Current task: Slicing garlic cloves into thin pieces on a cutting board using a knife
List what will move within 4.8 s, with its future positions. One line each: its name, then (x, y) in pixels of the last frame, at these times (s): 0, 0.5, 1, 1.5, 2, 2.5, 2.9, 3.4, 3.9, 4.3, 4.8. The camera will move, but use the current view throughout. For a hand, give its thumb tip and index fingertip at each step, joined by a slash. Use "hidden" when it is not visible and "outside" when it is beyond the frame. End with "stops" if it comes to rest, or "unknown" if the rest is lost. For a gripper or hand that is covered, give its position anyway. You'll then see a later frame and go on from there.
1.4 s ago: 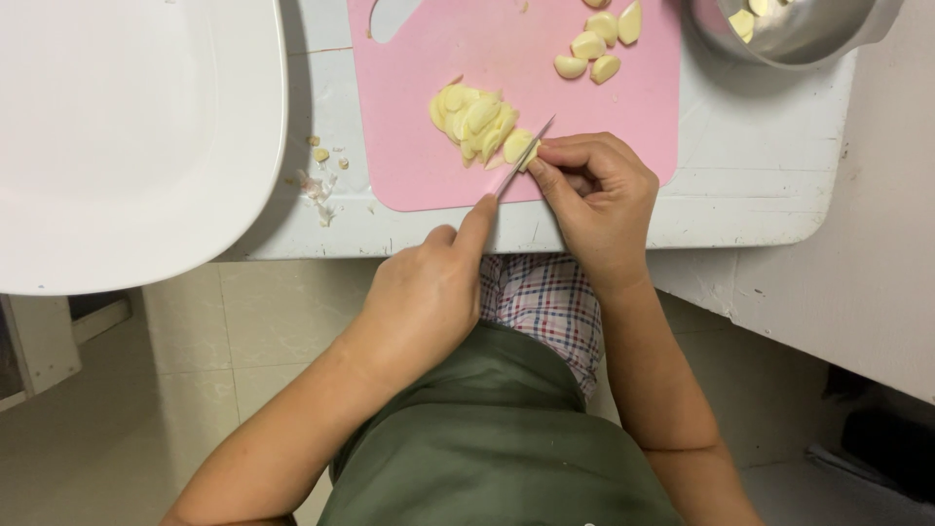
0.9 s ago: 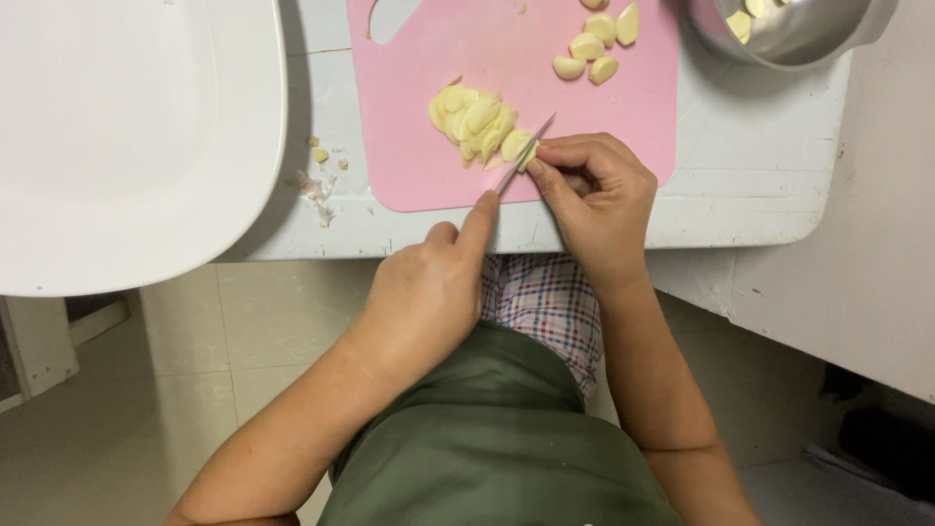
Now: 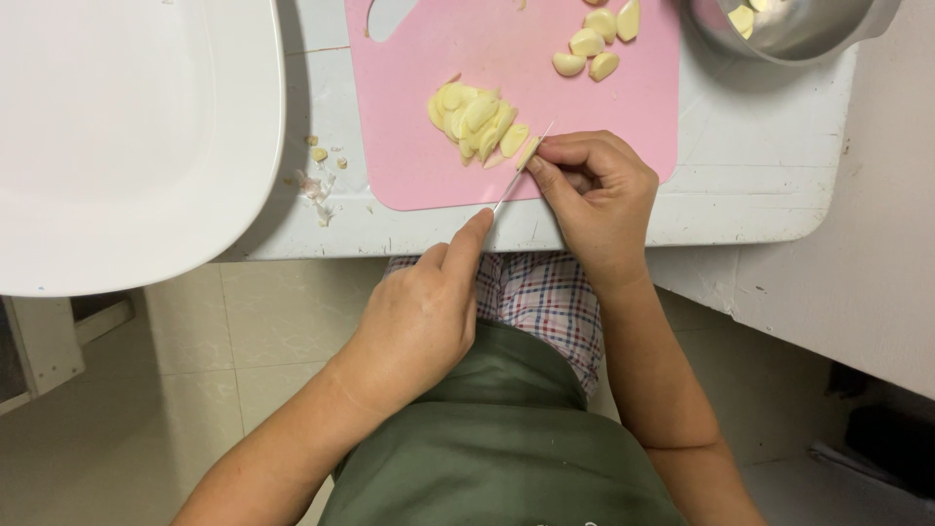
small paring knife: (504, 194) (506, 190) (507, 187) (503, 185) (504, 192) (503, 195) (507, 191) (516, 175) (513, 177) (512, 175) (500, 177)
left hand: (458, 274)/(482, 213) (461, 271)/(485, 209) (462, 272)/(488, 208) (464, 265)/(487, 205) (460, 272)/(485, 213) (459, 275)/(483, 216) (461, 271)/(487, 211) (474, 255)/(498, 194) (470, 265)/(495, 196) (474, 259)/(495, 193) (451, 256)/(477, 191)
right hand: (533, 156)/(544, 150) (530, 156)/(542, 149) (531, 155)/(543, 149) (532, 155)/(544, 149) (531, 155)/(542, 149) (531, 156)/(543, 150) (533, 155)/(543, 149) (532, 157)/(543, 149) (533, 155)/(544, 148) (532, 155)/(543, 149) (512, 169)/(532, 139)

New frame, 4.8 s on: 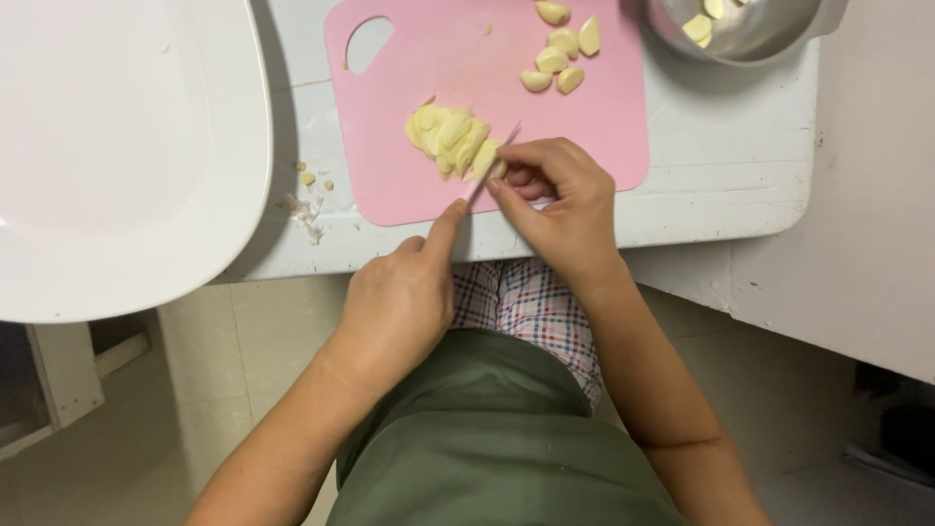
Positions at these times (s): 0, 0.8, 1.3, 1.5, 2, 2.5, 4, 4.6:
small paring knife: (476, 190) (458, 228) (463, 222) (463, 216) (469, 209) (478, 197) (505, 208) (526, 228)
partly sliced garlic clove: (497, 168) (532, 153) hidden hidden hidden hidden hidden hidden
peeled garlic clove: (536, 80) (536, 80) (536, 80) (526, 84) (536, 147) (539, 166) (542, 198) (540, 195)
left hand: (434, 267)/(456, 204) (423, 268)/(448, 229) (435, 268)/(457, 226) (434, 268)/(456, 220) (439, 263)/(458, 208) (452, 247)/(468, 207) (480, 233)/(507, 195) (489, 257)/(518, 209)
right hand: (487, 181)/(503, 152) (532, 155)/(542, 135) (569, 76)/(558, 55) (523, 84)/(512, 71) (542, 153)/(544, 125) (555, 171)/(540, 144) (556, 200)/(535, 174) (553, 200)/(531, 171)

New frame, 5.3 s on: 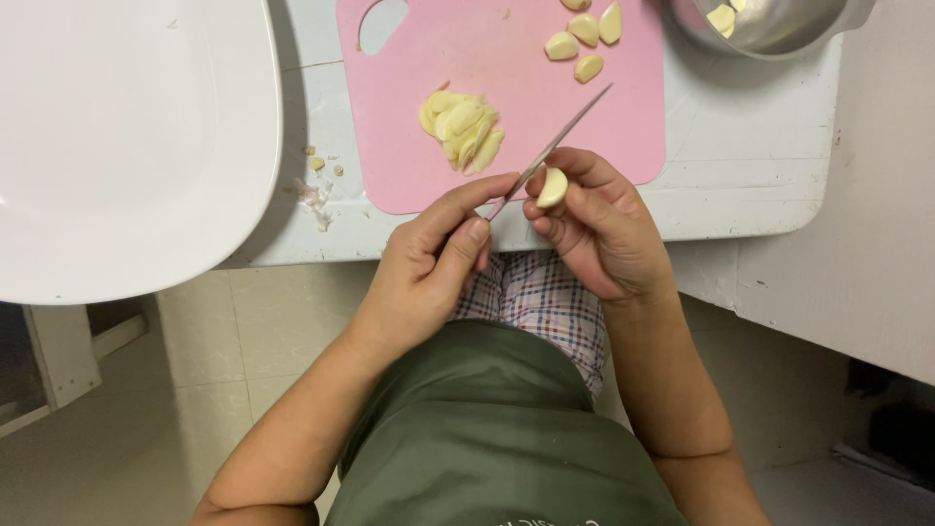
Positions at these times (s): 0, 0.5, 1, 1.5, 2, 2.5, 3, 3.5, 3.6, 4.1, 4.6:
small paring knife: (516, 187) (512, 201) (428, 207) (389, 212) (384, 211) (376, 201) (324, 201) (331, 191) (330, 183) (461, 213) (506, 232)
peeled garlic clove: (552, 188) (536, 201) (441, 193) (403, 196) (395, 200) (389, 218) (418, 212) (463, 187) (482, 177) (509, 180) (509, 191)
left hand: (484, 223)/(512, 181) (482, 236)/(508, 186) (402, 248)/(414, 194) (365, 252)/(377, 199) (364, 251)/(374, 202) (357, 249)/(364, 209) (313, 249)/(311, 184) (341, 232)/(327, 234) (335, 230)/(325, 215) (440, 254)/(441, 190) (480, 265)/(487, 207)
right hand: (568, 190)/(550, 162) (549, 201)/(534, 170) (442, 209)/(450, 140) (405, 209)/(409, 138) (398, 213)/(414, 133) (385, 227)/(442, 106) (427, 214)/(420, 152) (479, 194)/(470, 167) (496, 186)/(488, 160) (528, 183)/(510, 153) (516, 198)/(514, 171)

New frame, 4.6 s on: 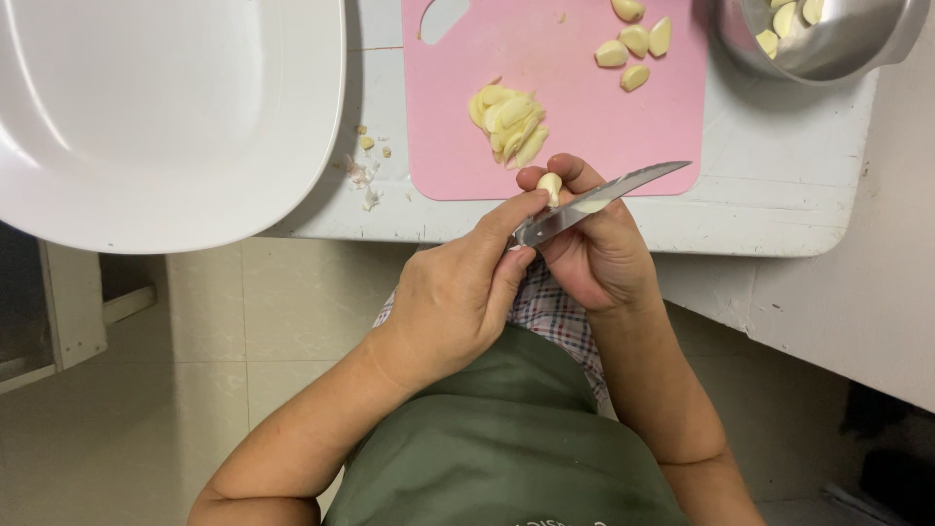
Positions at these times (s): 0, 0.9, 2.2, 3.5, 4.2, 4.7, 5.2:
small paring knife: (552, 222) (499, 203) (524, 197) (528, 191) (525, 190) (529, 190) (533, 185)
peeled garlic clove: (549, 187) (562, 169) (556, 164) stops
left hand: (523, 253)/(536, 197) (482, 249)/(483, 221) (480, 263)/(508, 213) (482, 259)/(512, 208) (478, 259)/(508, 205) (478, 264)/(511, 208) (485, 258)/(515, 202)
right hand: (556, 195)/(556, 169) (556, 185)/(568, 147) (550, 171)/(564, 159) stops

